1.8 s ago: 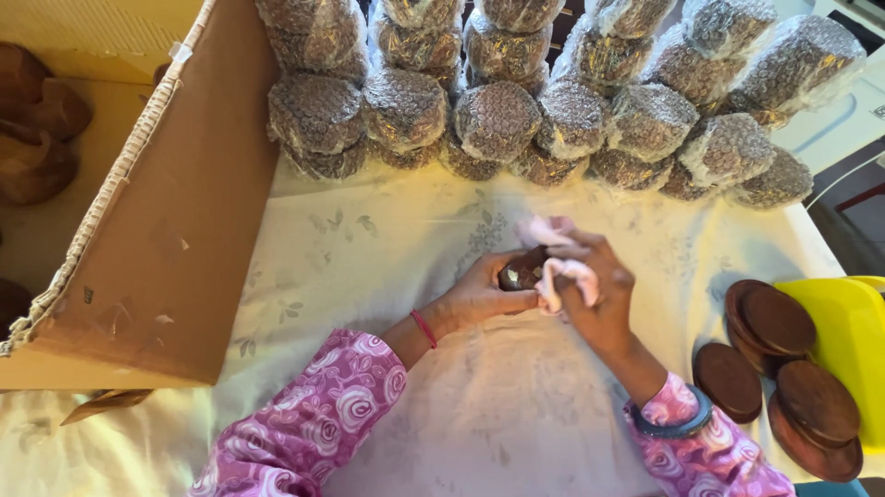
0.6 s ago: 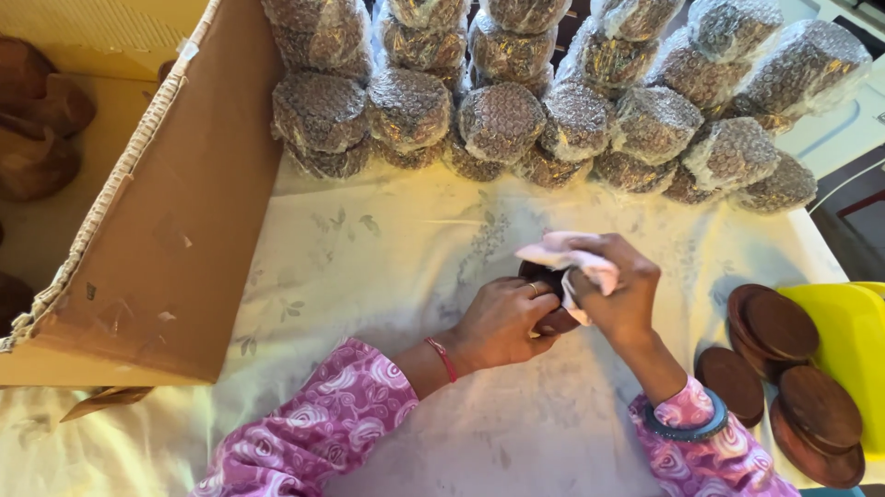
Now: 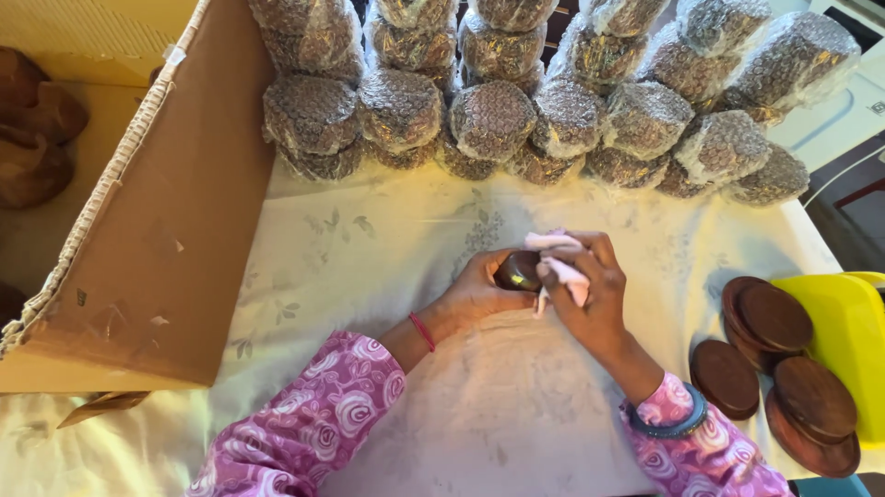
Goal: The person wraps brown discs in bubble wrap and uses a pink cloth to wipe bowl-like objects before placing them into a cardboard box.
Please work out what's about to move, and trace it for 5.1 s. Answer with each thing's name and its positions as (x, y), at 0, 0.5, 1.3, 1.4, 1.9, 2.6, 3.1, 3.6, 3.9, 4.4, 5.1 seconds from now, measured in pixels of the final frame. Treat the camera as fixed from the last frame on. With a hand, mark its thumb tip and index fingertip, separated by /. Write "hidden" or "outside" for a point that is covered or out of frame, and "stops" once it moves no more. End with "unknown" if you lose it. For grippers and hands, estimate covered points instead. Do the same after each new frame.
dark wooden bowl: (523, 271) (535, 271) (519, 271) (507, 272) (530, 280) (539, 294) (527, 296) stops
pink cloth: (560, 268) (586, 258) (557, 270) (530, 284) (573, 270) (574, 263) (555, 266) stops
left hand: (536, 299)/(546, 265) (536, 312)/(547, 277) (528, 304)/(537, 276) (528, 307)/(535, 279) (530, 317)/(539, 280) (542, 344)/(534, 302) (537, 324)/(538, 304) (534, 324)/(542, 295) (529, 304)/(536, 282) (534, 322)/(547, 290) (532, 324)/(542, 294)
right hand: (545, 267)/(545, 253) (571, 236)/(568, 240) (549, 269)/(542, 247) (531, 290)/(521, 269) (565, 244)/(551, 233) (564, 249)/(559, 235) (543, 268)/(546, 244) (546, 265)/(548, 241) stops

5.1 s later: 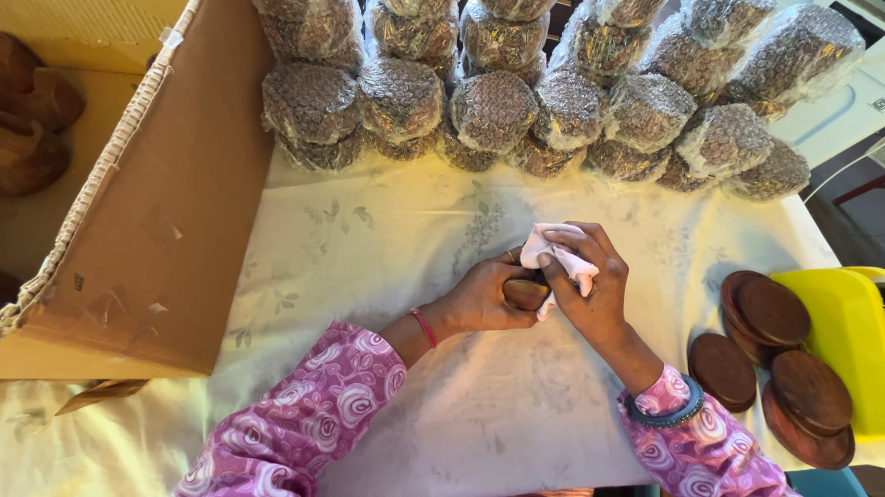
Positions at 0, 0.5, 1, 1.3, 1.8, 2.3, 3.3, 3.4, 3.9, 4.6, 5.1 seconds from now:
dark wooden bowl: (527, 290) (527, 292) (534, 246) (527, 286) (525, 292) (537, 292) (528, 283) (527, 280) (514, 255) (525, 272) (520, 260)
pink cloth: (557, 255) (558, 258) (520, 287) (567, 258) (551, 267) (569, 260) (562, 263) (561, 259) (563, 250) (572, 286) (555, 294)
left hand: (532, 320)/(541, 291) (535, 319)/(542, 291) (519, 251)/(540, 259) (527, 317)/(531, 296) (539, 319)/(534, 301) (536, 335)/(539, 289) (545, 318)/(553, 267) (543, 312)/(553, 268) (511, 245)/(523, 223) (502, 241)/(525, 233) (542, 289)/(499, 209)
right hand: (547, 257)/(550, 233) (548, 258)/(551, 234) (512, 291)/(510, 274) (559, 244)/(553, 232) (548, 263)/(547, 246) (555, 244)/(543, 231) (551, 257)/(552, 242) (552, 253)/(551, 240) (552, 249)/(554, 217) (561, 245)/(548, 234) (557, 252)/(546, 248)

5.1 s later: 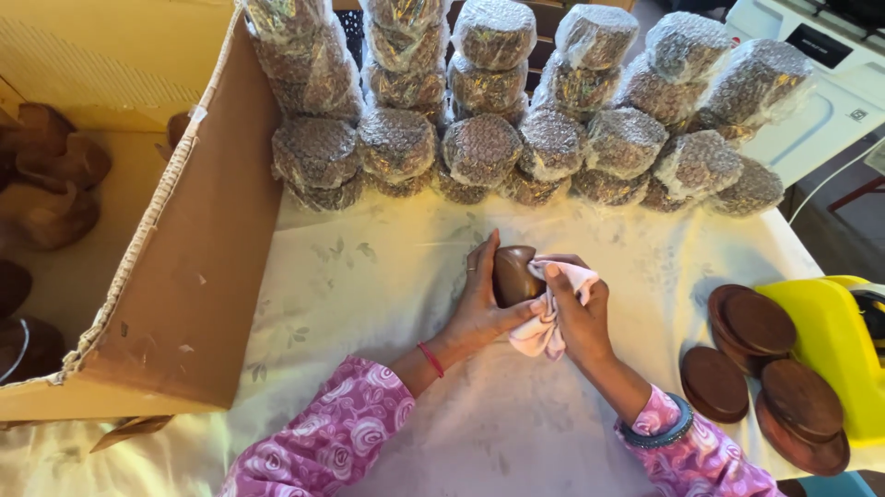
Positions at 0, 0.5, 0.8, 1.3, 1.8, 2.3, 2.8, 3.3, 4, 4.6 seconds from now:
dark wooden bowl: (516, 276) (498, 269) (483, 275) (504, 279) (504, 280) (494, 276) (499, 284) (502, 278) (503, 263) (501, 272)
pink cloth: (550, 308) (567, 236) (498, 257) (514, 247) (519, 285) (498, 307) (513, 273) (524, 283) (516, 279) (519, 264)
left hand: (538, 304)/(493, 229) (470, 241)/(511, 238) (468, 241)/(506, 233) (500, 267)/(504, 233) (489, 256)/(502, 243) (478, 249)/(502, 234) (482, 250)/(503, 233) (488, 255)/(498, 233) (496, 254)/(493, 223) (487, 249)/(511, 236)
right hand: (550, 268)/(540, 264) (617, 201)/(590, 197) (499, 292)/(507, 250) (529, 291)/(519, 250) (513, 293)/(507, 263) (495, 295)/(496, 277) (514, 291)/(506, 263) (517, 283)/(513, 264) (529, 281)/(522, 251) (514, 285)/(517, 260)

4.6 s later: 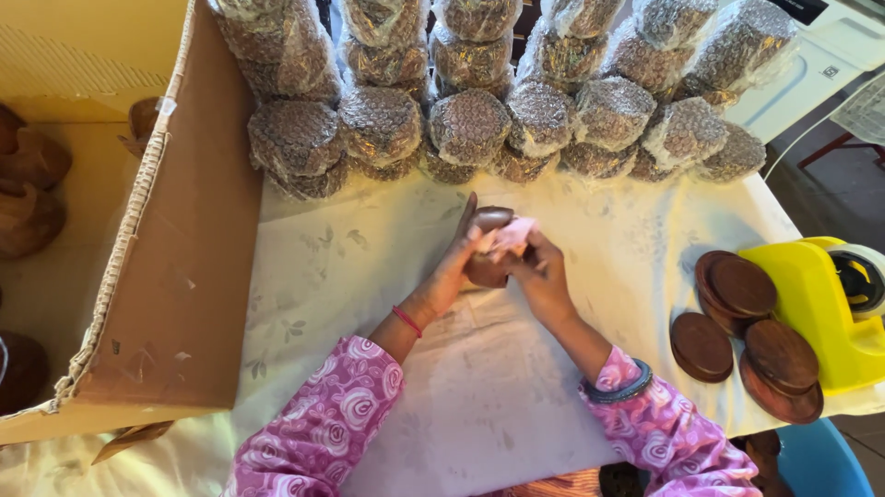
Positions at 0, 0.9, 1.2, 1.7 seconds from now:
pink cloth: (506, 239) (511, 251) (497, 260) (508, 263)

